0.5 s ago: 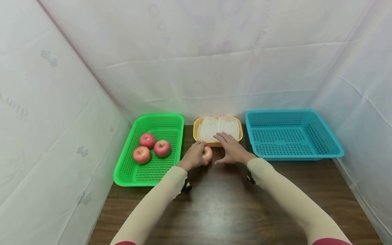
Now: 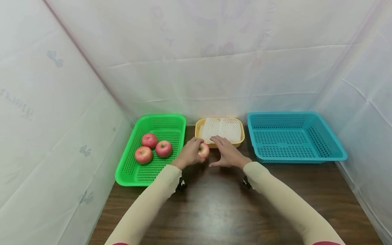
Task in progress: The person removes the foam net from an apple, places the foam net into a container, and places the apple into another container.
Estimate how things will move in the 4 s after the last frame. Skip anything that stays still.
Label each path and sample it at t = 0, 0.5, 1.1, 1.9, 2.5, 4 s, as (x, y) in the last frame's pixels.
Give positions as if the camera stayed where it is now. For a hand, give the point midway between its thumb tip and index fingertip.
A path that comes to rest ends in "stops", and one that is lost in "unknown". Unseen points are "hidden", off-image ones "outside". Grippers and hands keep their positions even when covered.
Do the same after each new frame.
pale red-yellow apple: (203, 150) (195, 143) (185, 138) (172, 136) (165, 139) (161, 155)
left hand: (199, 151) (192, 144) (181, 137) (168, 136) (162, 138) (156, 154)
right hand: (205, 152) (200, 153) (190, 154) (181, 154) (176, 155) unknown

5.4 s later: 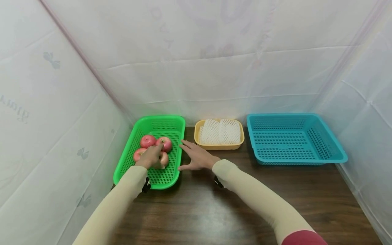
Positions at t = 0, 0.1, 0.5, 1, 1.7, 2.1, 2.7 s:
left hand: (159, 158) (159, 158) (158, 154) (158, 148) (161, 142) (163, 143) (164, 141)

